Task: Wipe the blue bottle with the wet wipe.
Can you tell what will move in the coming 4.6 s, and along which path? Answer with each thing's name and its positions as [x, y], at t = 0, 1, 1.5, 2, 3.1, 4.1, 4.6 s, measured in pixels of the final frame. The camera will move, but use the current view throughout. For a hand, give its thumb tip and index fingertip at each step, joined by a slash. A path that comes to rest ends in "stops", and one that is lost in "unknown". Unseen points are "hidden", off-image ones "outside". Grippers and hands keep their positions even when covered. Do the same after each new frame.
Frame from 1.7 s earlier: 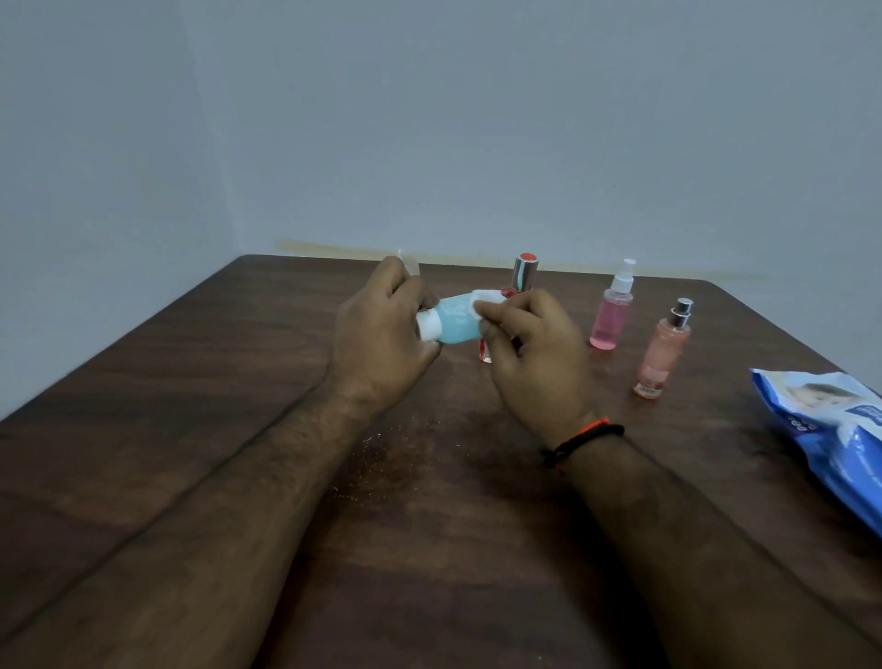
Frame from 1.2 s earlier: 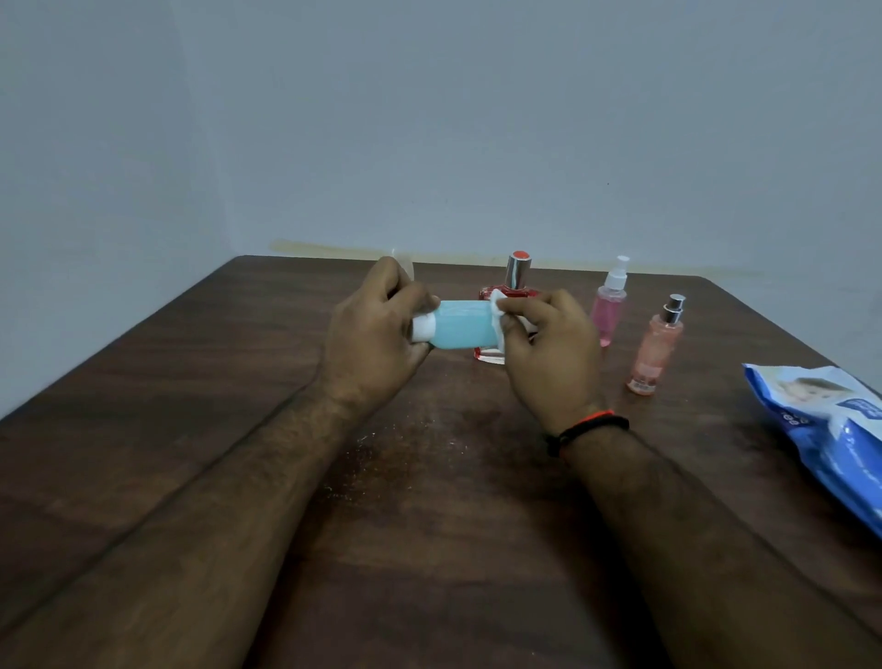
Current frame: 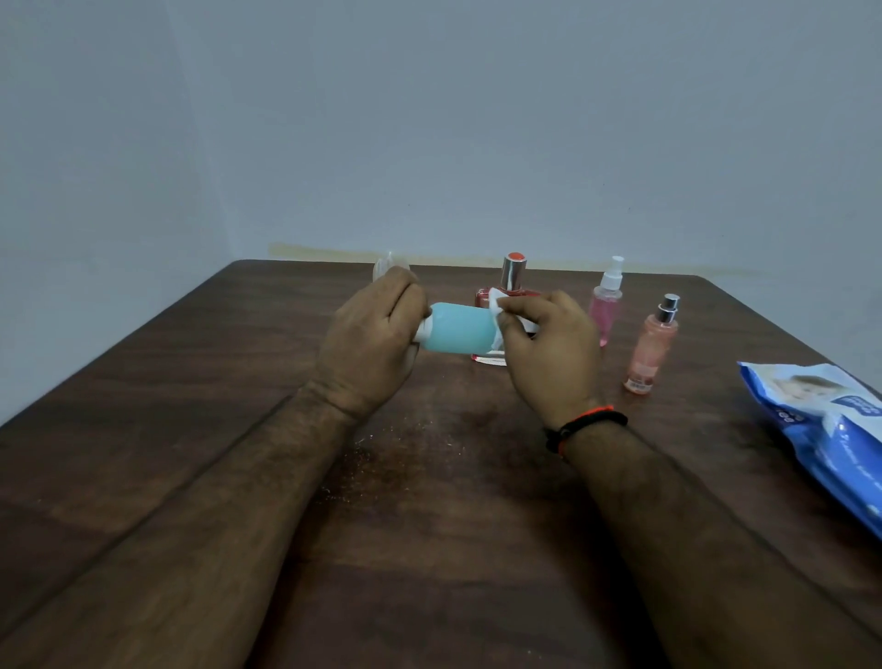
blue squeeze bottle: [459, 328] [452, 343] [443, 317] [444, 317] [454, 302] [456, 298] [451, 314]
white wet wipe: [499, 312] [464, 326] [495, 296] [468, 292] [471, 288] [504, 270] [484, 279]
left hand: [411, 315]/[414, 315] [428, 316]/[426, 318] [446, 344]/[406, 321] [454, 338]/[415, 329] [446, 320]/[439, 335] [437, 313]/[438, 345] [445, 334]/[440, 315]
right hand: [508, 309]/[503, 291] [477, 318]/[465, 302] [507, 295]/[499, 279] [485, 308]/[473, 288] [484, 307]/[474, 293] [516, 289]/[512, 269] [490, 301]/[481, 286]

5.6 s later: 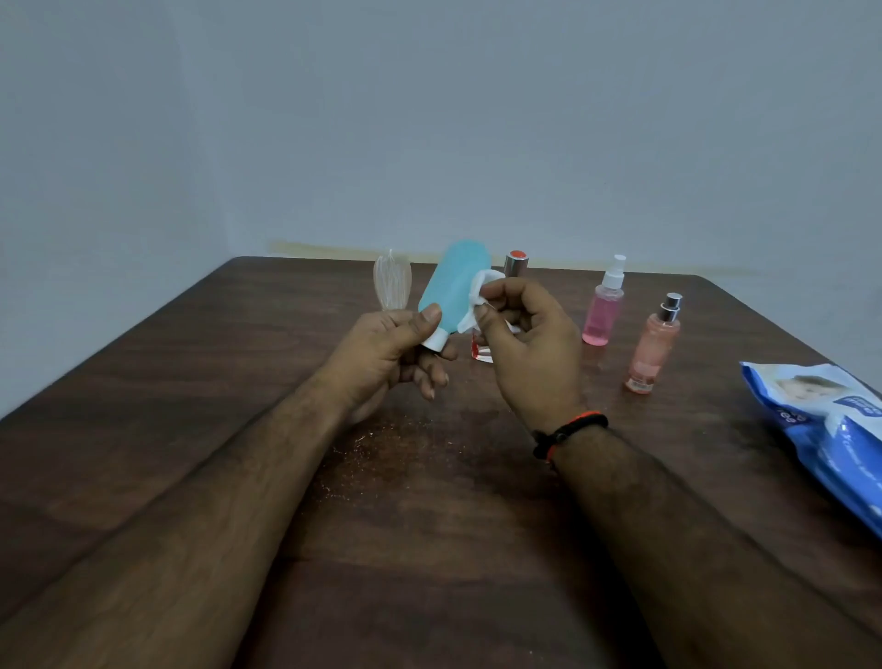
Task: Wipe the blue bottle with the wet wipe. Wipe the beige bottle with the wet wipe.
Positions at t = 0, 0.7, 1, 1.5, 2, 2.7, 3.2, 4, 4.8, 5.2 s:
blue squeeze bottle: [453, 290] [402, 287] [403, 295] [403, 287] [393, 307] [386, 323] stops
beige squeeze bottle: [393, 281] [393, 281] [393, 281] [393, 281] [393, 281] [393, 281] [393, 281] [353, 264] [405, 312] [415, 331]
white wet wipe: [482, 292] [436, 313] [454, 307] [441, 318] [467, 322] [464, 327] [463, 324] [458, 324] [467, 282] [452, 282]
left hand: [439, 314]/[450, 340] [427, 288]/[452, 302] [429, 294]/[452, 308] [434, 291]/[452, 305] [405, 331]/[388, 318] [400, 355]/[384, 328] [351, 337]/[350, 315] [372, 312]/[345, 282] [421, 392]/[416, 353] [429, 399]/[419, 369]
right hand: [484, 303]/[484, 288] [444, 333]/[432, 315] [469, 317]/[464, 305] [450, 330]/[444, 320] [478, 339]/[472, 331] [475, 344]/[466, 334] [473, 342]/[467, 334] [468, 340]/[462, 332] [486, 300]/[481, 287] [471, 305]/[461, 283]

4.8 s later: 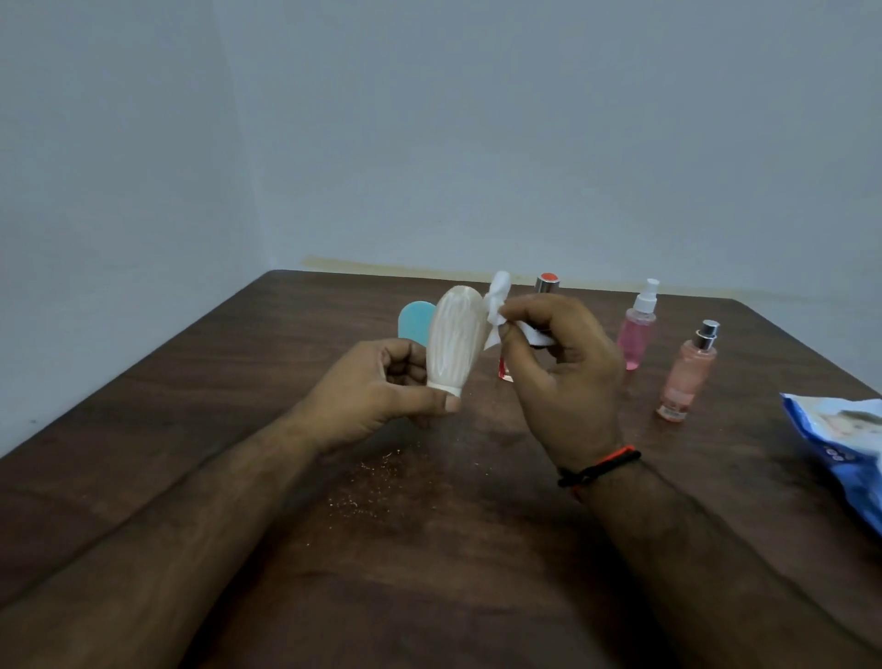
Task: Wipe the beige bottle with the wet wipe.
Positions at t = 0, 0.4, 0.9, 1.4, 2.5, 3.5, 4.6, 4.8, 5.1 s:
beige squeeze bottle: [455, 342] [462, 358] [468, 347] [453, 332] [471, 376] [438, 375] [446, 360] [449, 360] [432, 366]
white wet wipe: [499, 303] [484, 302] [459, 343] [443, 353] [486, 317] [464, 327] [480, 329] [486, 324] [456, 346]
left hand: [450, 410]/[445, 371] [457, 417]/[448, 387] [458, 404]/[452, 383] [445, 390]/[443, 378] [454, 425]/[442, 396] [438, 401]/[423, 374] [420, 390]/[408, 347] [423, 389]/[411, 329] [425, 379]/[412, 351]
right hand: [517, 321]/[512, 309] [501, 326]/[493, 304] [483, 353]/[469, 341] [464, 367]/[452, 352] [503, 333]/[495, 317] [477, 350]/[459, 329] [510, 337]/[490, 317] [510, 335]/[494, 314] [454, 360]/[453, 332]

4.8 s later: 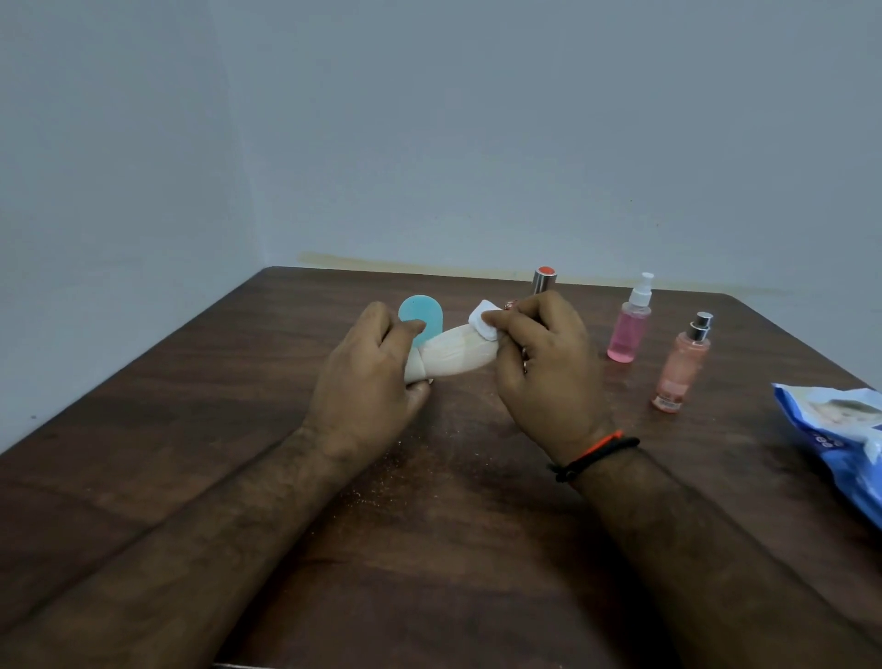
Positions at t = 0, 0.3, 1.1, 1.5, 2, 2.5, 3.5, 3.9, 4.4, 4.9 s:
beige squeeze bottle: [452, 353] [435, 359] [437, 370] [453, 361] [465, 364] [461, 350] [469, 305] [448, 297] [407, 288] [409, 279]
white wet wipe: [485, 319] [456, 341] [456, 345] [472, 347] [490, 353] [494, 331] [447, 315] [420, 335] [443, 332] [432, 338]
left hand: [424, 384]/[411, 325] [426, 374]/[413, 346] [423, 361]/[417, 358] [431, 351]/[428, 360] [437, 358]/[438, 356] [420, 359]/[420, 339] [437, 350]/[436, 342] [415, 345]/[438, 339] [417, 325]/[433, 328] [417, 324]/[401, 328]
right hand: [509, 329]/[494, 310] [455, 355]/[453, 327] [456, 353]/[447, 330] [478, 340]/[469, 324] [502, 340]/[485, 328] [505, 325]/[496, 312] [472, 333]/[459, 318] [444, 359]/[428, 338] [462, 342]/[453, 331] [444, 350]/[439, 331]

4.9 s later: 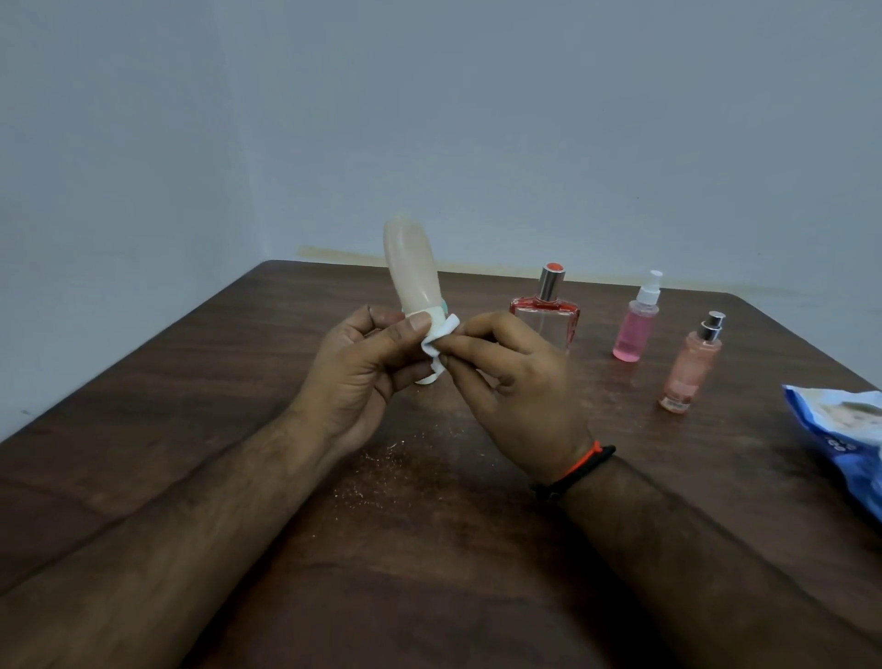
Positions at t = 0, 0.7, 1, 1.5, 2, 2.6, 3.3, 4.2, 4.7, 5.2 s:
beige squeeze bottle: [415, 273] [430, 286] [444, 286] [469, 317] [483, 341] [447, 356] hidden [419, 350] [422, 351] [412, 329]
white wet wipe: [438, 335] [472, 312] [445, 326] [505, 295] [516, 294] [484, 330] [420, 364] [441, 339] [449, 333] [479, 308]
left hand: [423, 320]/[406, 324] [434, 342]/[418, 331] [436, 347]/[429, 333] [443, 365]/[456, 350] [446, 376]/[444, 360] [422, 376]/[417, 355] [438, 377]/[423, 350] [444, 361]/[438, 324] [441, 362]/[436, 328] [416, 338]/[405, 310]
right hand: [450, 348]/[445, 328] [486, 324]/[480, 312] [468, 336]/[463, 321] [508, 310]/[507, 289] [542, 309]/[520, 279] [520, 327]/[486, 309] [446, 367]/[426, 349] [470, 335]/[452, 329] [476, 334]/[457, 327] [523, 317]/[493, 299]

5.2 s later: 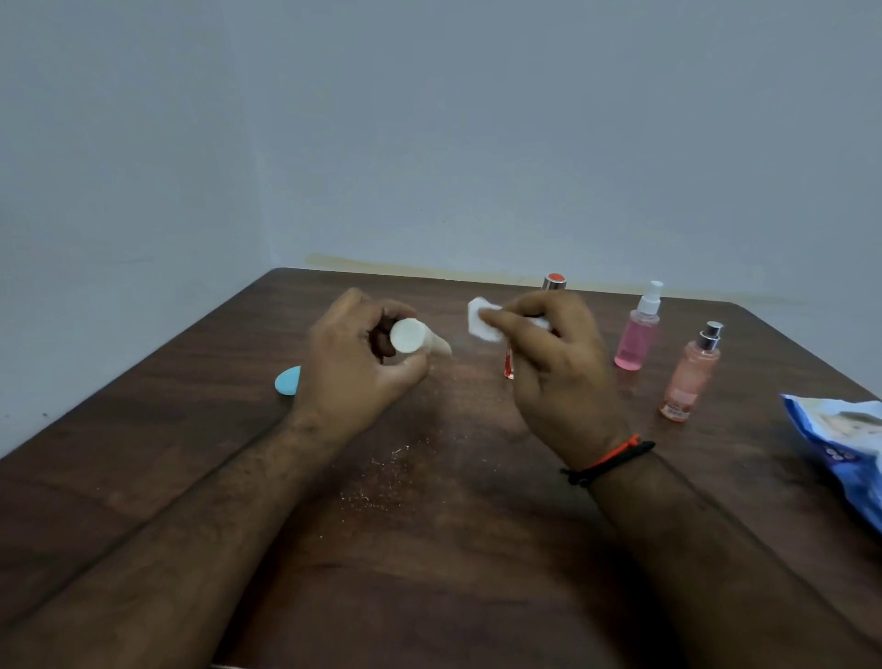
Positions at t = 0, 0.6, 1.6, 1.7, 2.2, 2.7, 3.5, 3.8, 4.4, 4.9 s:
blue squeeze bottle: [291, 381] [291, 381] [291, 381] [291, 381] [327, 376] [392, 346] [441, 339] [440, 344] stops
beige squeeze bottle: [420, 339] [449, 291] [458, 304] stops
white wet wipe: [484, 319] [528, 300] [514, 312] stops
left hand: [422, 347]/[413, 319] [457, 332]/[427, 303] [458, 332]/[416, 290] [431, 325]/[404, 293] [325, 407]/[321, 348] [389, 351]/[374, 298] [465, 332]/[422, 297] [465, 337]/[422, 303] [474, 336]/[424, 299] [443, 340]/[428, 308]
right hand: [527, 328]/[497, 310] [562, 322]/[539, 291] [550, 329]/[525, 302] stops

